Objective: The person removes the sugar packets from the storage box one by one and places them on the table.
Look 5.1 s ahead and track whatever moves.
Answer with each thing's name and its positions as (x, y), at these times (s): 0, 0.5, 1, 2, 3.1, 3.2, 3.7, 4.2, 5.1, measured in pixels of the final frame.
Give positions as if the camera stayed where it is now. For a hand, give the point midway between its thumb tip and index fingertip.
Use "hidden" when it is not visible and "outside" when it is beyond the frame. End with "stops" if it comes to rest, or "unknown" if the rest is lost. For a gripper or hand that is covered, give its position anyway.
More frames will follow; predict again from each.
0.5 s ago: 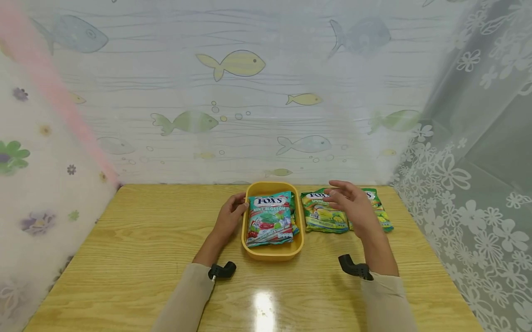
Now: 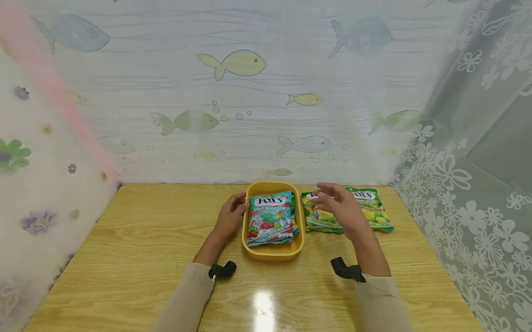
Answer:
right hand: (316, 189) (306, 191) (294, 198) (281, 207) (281, 208) (280, 208) (276, 209) (276, 208) (282, 207)

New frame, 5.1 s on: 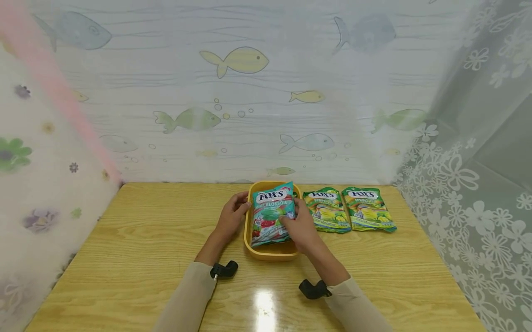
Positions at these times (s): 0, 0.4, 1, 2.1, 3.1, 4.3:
teal Fox's Mint Blossom candy packet: (273, 214) (275, 213) (282, 215) (305, 235) (323, 250) (335, 259)
right hand: (283, 206) (288, 206) (296, 206) (311, 227) (328, 240) (339, 247)

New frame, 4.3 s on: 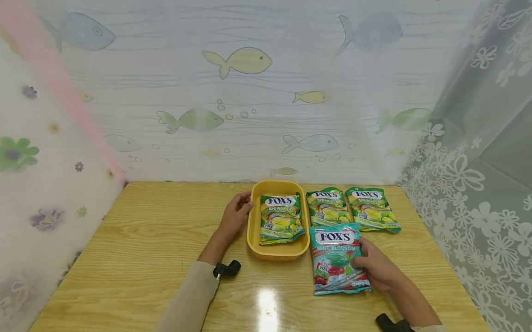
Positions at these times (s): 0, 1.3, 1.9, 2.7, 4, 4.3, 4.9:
right hand: (343, 247) (353, 251) (364, 246) (349, 229) (315, 217) (307, 215) (291, 209)

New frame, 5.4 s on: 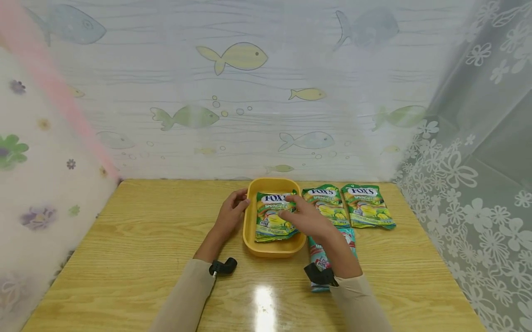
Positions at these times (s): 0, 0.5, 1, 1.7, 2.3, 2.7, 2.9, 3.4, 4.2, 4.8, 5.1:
right hand: (281, 205) (276, 205) (276, 204) (279, 204) (281, 205) (284, 202) (284, 201) (282, 201) (284, 202) (290, 201) (295, 199)

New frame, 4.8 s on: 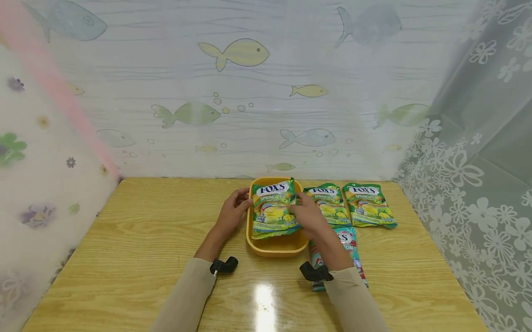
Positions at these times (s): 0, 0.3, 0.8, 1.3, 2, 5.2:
green Fox's Spring Tea candy packet: (274, 208) (279, 206) (288, 207) (296, 209) (311, 217) hidden
right hand: (290, 199) (296, 197) (305, 198) (311, 199) (326, 205) unknown

